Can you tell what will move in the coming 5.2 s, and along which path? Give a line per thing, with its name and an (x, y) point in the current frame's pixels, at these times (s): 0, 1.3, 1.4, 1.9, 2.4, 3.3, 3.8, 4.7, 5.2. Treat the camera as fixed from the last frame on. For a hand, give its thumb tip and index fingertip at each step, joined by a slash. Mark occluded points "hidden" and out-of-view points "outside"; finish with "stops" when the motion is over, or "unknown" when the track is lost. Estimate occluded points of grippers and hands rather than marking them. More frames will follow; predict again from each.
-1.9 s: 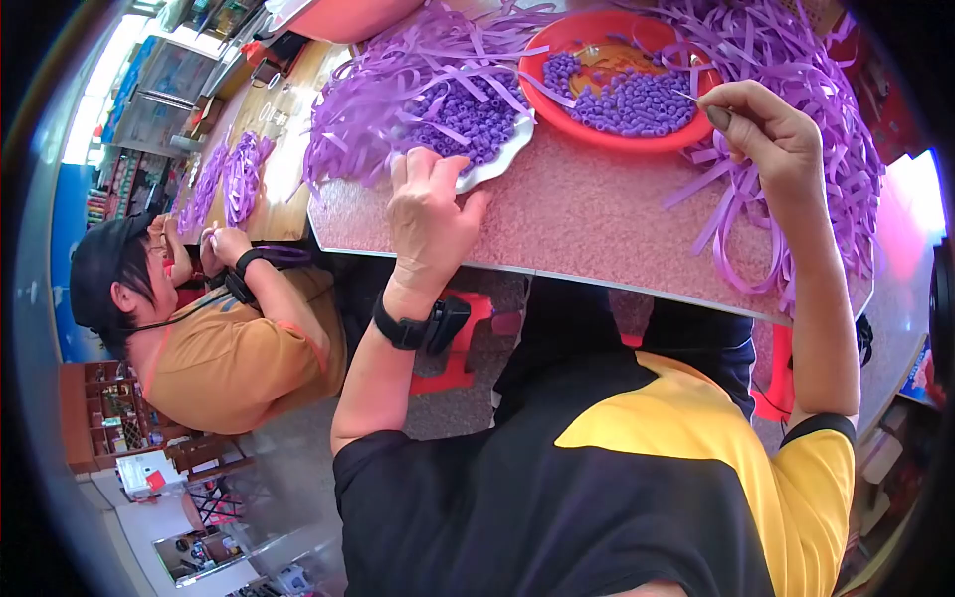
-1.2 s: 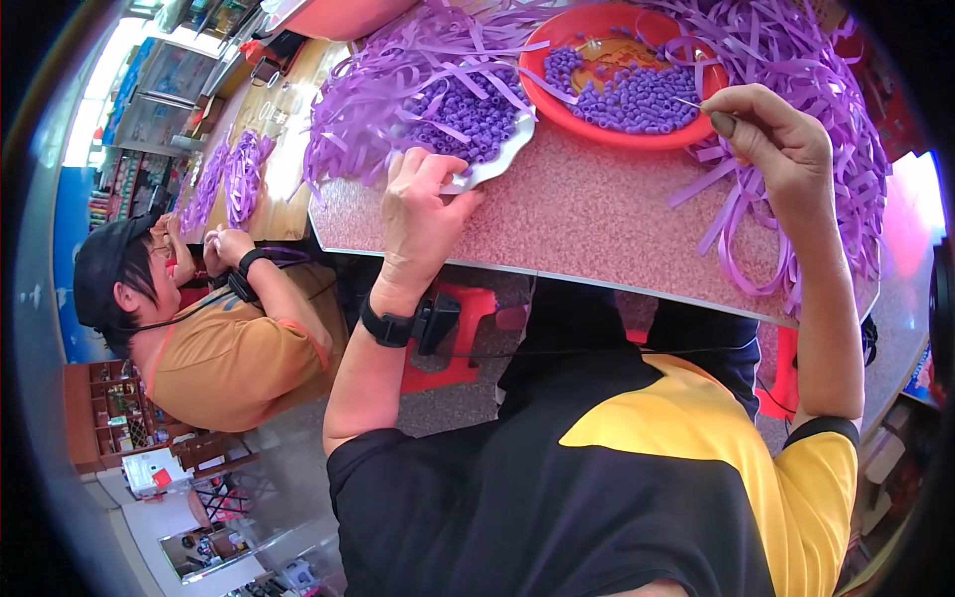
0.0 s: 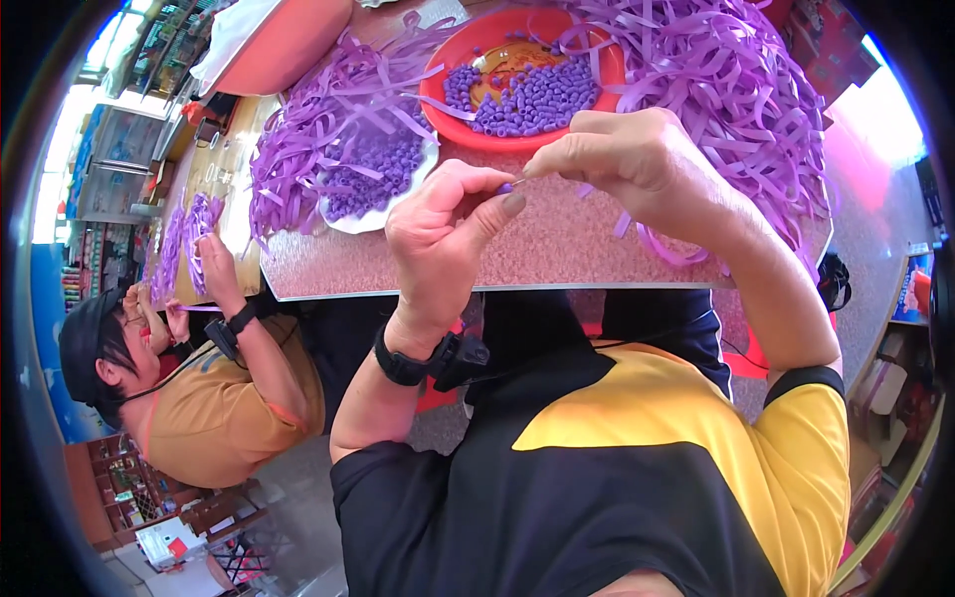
thin metal needle: (521, 181) (530, 152) (545, 141) (564, 96) (564, 102) (564, 61) (574, 42) (591, 44) (594, 61)
small purple bead: (506, 188) (513, 157) (510, 148) (526, 94) (524, 108) hidden hidden hidden hidden
purple ribbon strip: (624, 222) (624, 222) (624, 222) (624, 222) (624, 222) (624, 222) (624, 222) (590, 92) (564, 81)
left hand: (519, 202)/(509, 186) (531, 173)/(524, 157) (529, 162)/(523, 142) (531, 94)/(536, 87) (527, 114)/(527, 92) (567, 200)/(566, 181) (569, 159)/(581, 158) (573, 97)/(588, 100) (548, 82)/(569, 72)
right hand: (573, 172)/(541, 163) (577, 147)/(548, 137) (582, 138)/(553, 119) (601, 102)/(568, 76) (606, 101)/(573, 73) (597, 68)/(580, 65) (615, 68)/(590, 54) (618, 58)/(601, 57) (619, 74)/(609, 67)

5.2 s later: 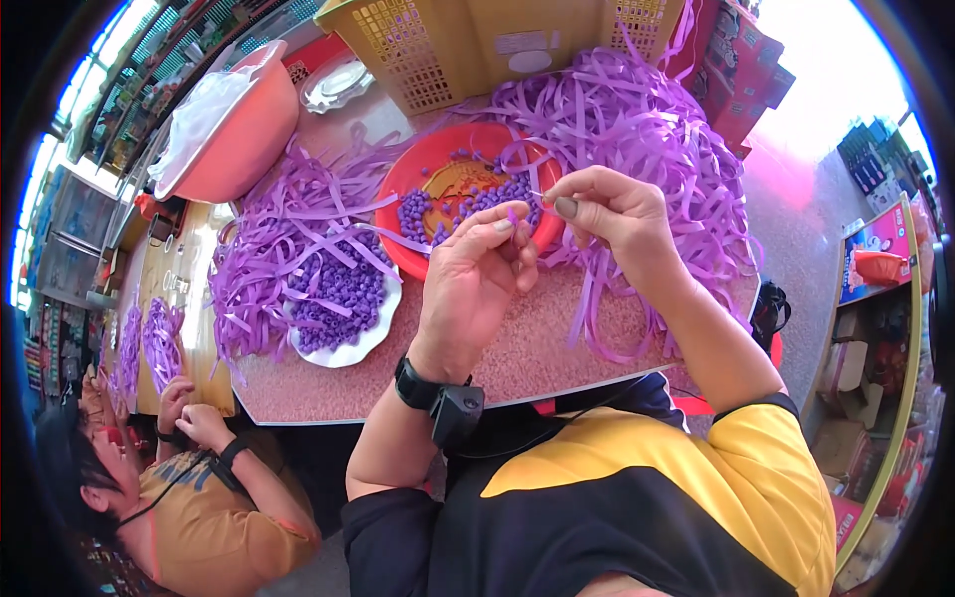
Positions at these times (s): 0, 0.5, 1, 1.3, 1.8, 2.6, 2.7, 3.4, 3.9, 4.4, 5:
thin metal needle: (539, 194) (535, 201) (541, 209) (536, 195) (532, 210) (537, 212) (537, 223) (536, 228) (539, 228) (547, 233) (536, 234)
small purple bead: hidden hidden (569, 215) hidden hidden hidden hidden hidden hidden hidden (547, 230)
purple ribbon strip: (513, 219) (527, 232) (542, 241) (545, 259) (530, 228) (543, 263) (544, 264) (546, 258) (547, 259) (550, 260) (555, 257)
left hand: (499, 221)/(516, 207) (507, 230)/(522, 222) (522, 232)/(534, 234) (509, 228)/(518, 228) (509, 229)/(516, 216) (513, 235)/(521, 229) (511, 236)/(520, 229) (509, 236)/(518, 229) (514, 240)/(521, 233) (506, 237)/(510, 239) (530, 239)/(527, 232)
right hand: (562, 204)/(552, 198) (543, 229)/(541, 218) (551, 232)/(551, 226) (557, 200)/(549, 194) (548, 218)/(542, 230) (566, 216)/(560, 208) (567, 224)/(558, 214) (565, 230)/(554, 216) (570, 231)/(558, 219) (570, 224)/(558, 209) (574, 228)/(567, 220)

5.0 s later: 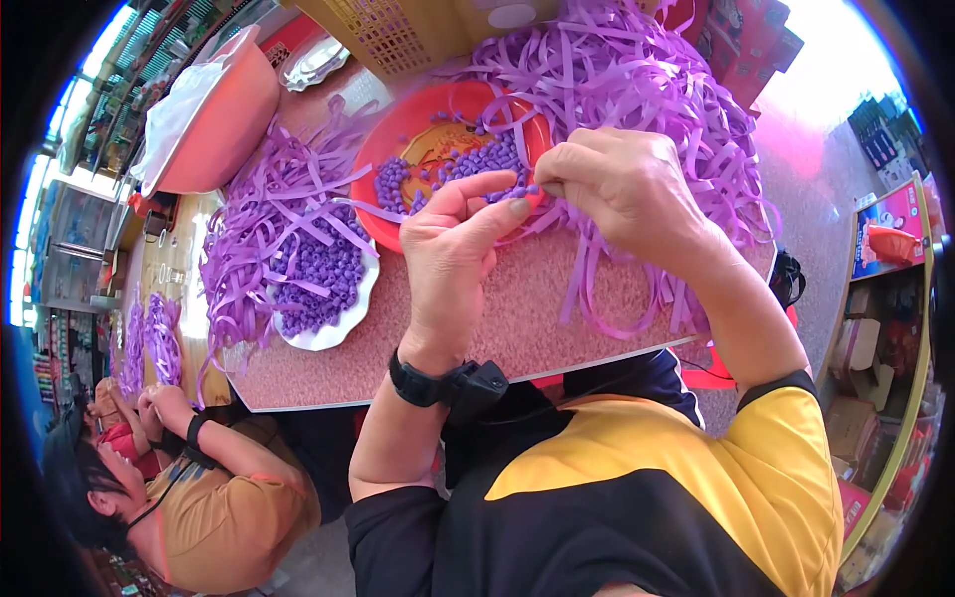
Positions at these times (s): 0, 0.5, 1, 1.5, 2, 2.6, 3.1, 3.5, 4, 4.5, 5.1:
thin metal needle: (519, 194) (549, 190) (537, 169) (524, 145) (633, 108) (600, 121) (576, 132) (540, 150) (528, 173) (526, 164) (502, 176)
purple ribbon strip: (543, 219) (546, 218) (581, 131) (525, 157) (571, 194) (286, 119) (309, 213) hidden hidden hidden hidden
left hand: (513, 200)/(510, 192) (518, 207)/(512, 200) (503, 195)/(503, 200) (508, 175)/(513, 178) (548, 231)/(547, 224) (110, 147)/(125, 126) (271, 209)/(270, 192) (381, 211)/(386, 194) (422, 183)/(417, 180) (422, 168)/(419, 164) (408, 163)/(422, 156)
right hand: (563, 187)/(555, 177) (591, 177)/(579, 168) (710, 57)/(706, 47) (568, 139)/(551, 147) (654, 70)/(633, 57) (628, 85)/(602, 76) (600, 121)/(577, 115) (577, 158)/(554, 150) (570, 174)/(548, 167) (572, 165)/(549, 159) (555, 181)/(525, 173)

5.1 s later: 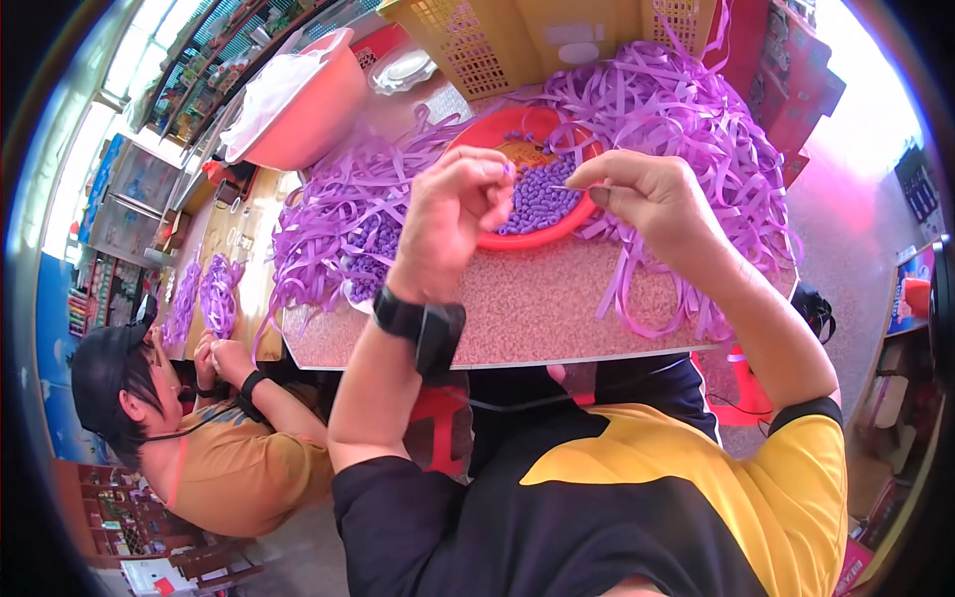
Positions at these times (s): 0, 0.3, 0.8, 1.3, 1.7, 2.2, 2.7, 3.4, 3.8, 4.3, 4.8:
thin metal needle: (560, 187) (521, 201) (524, 210) (535, 225) (537, 229) (520, 235) (532, 227) (527, 232) stops
small purple bead: (509, 170) (501, 202) (516, 214) (519, 226) (521, 231) (545, 235) hidden hidden hidden hidden hidden
left hand: (487, 167)/(498, 163) (479, 208)/(489, 199) (508, 218)/(507, 205) (517, 231)/(512, 215) (521, 238)/(517, 222) (540, 246)/(539, 228) (410, 272)/(410, 258) (410, 270)/(418, 258) (413, 270)/(418, 262) stops
right hand: (601, 195)/(578, 186) (571, 203)/(541, 192) (562, 208)/(540, 202) (560, 226)/(549, 221) (561, 232)/(551, 226) (557, 237)/(535, 213) (565, 228)/(548, 224) (562, 231)/(546, 228) (560, 237)/(541, 233) stops

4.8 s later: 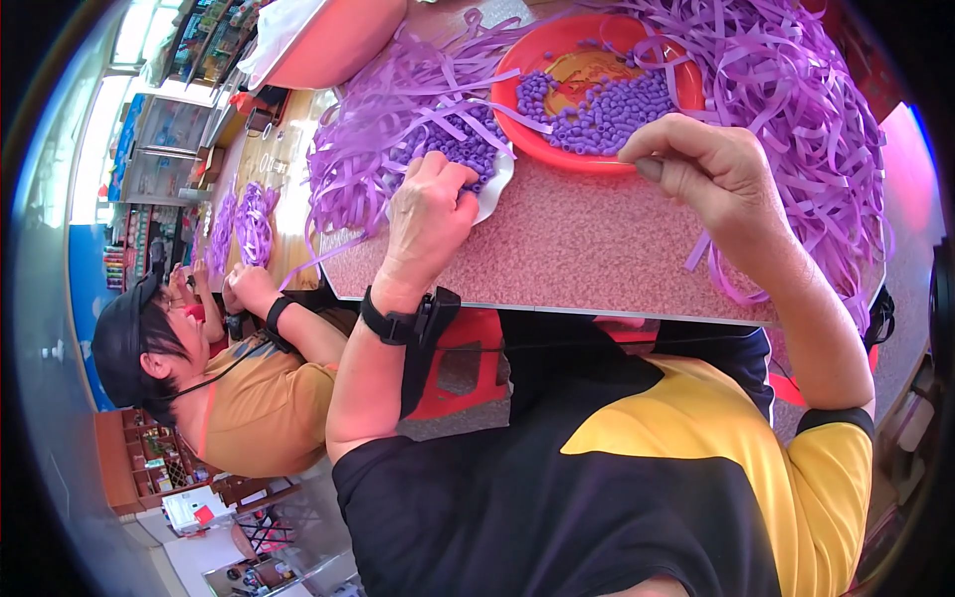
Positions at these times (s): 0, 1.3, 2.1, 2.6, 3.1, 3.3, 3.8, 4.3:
thin metal needle: (612, 158) (611, 160) (608, 162) (608, 167) (607, 167) (606, 164) (577, 186) (587, 185)
small purple bead: hidden hidden hidden hidden hidden hidden (546, 190) (569, 188)
left hand: (465, 192)/(468, 185) (470, 203)/(477, 194) (464, 199)/(465, 185) (465, 195)/(464, 190) (487, 219)/(477, 204) (485, 226)/(475, 207) (524, 200)/(539, 176) (553, 198)/(561, 170)
right hand: (649, 168)/(632, 161) (650, 167)/(632, 160) (648, 165)/(631, 160) (651, 171)/(634, 165) (646, 169)/(632, 163) (644, 169)/(633, 163) (634, 188)/(604, 176) (647, 185)/(611, 174)

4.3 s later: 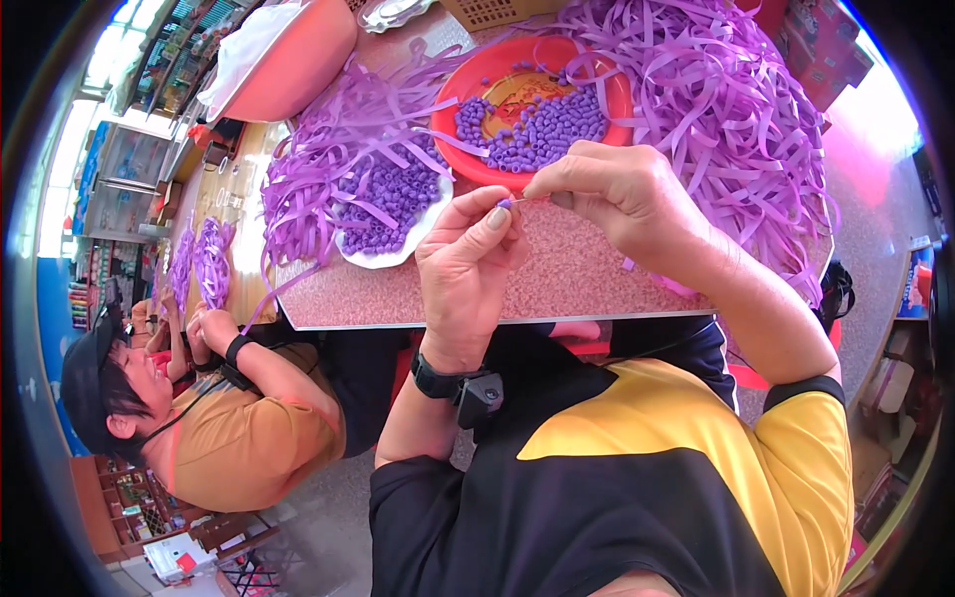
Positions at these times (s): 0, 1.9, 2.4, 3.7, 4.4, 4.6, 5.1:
thin metal needle: (521, 200) (611, 110) (581, 120) (580, 152) (585, 143) (576, 151) (601, 119)
purple ribbon strip: hidden (591, 149) (575, 150) (604, 191) (609, 193) (613, 190) (622, 182)
left hand: (489, 215)/(497, 188) (581, 143)/(592, 144) (558, 138)/(565, 136) (605, 196)/(618, 128) (611, 196)/(625, 141) (612, 201)/(625, 133) (602, 156)/(612, 140)
right hand: (579, 194)/(543, 187) (635, 124)/(621, 120) (610, 132)/(593, 117) (596, 164)/(592, 145) (607, 156)/(603, 149) (599, 163)/(595, 156) (618, 141)/(618, 133)

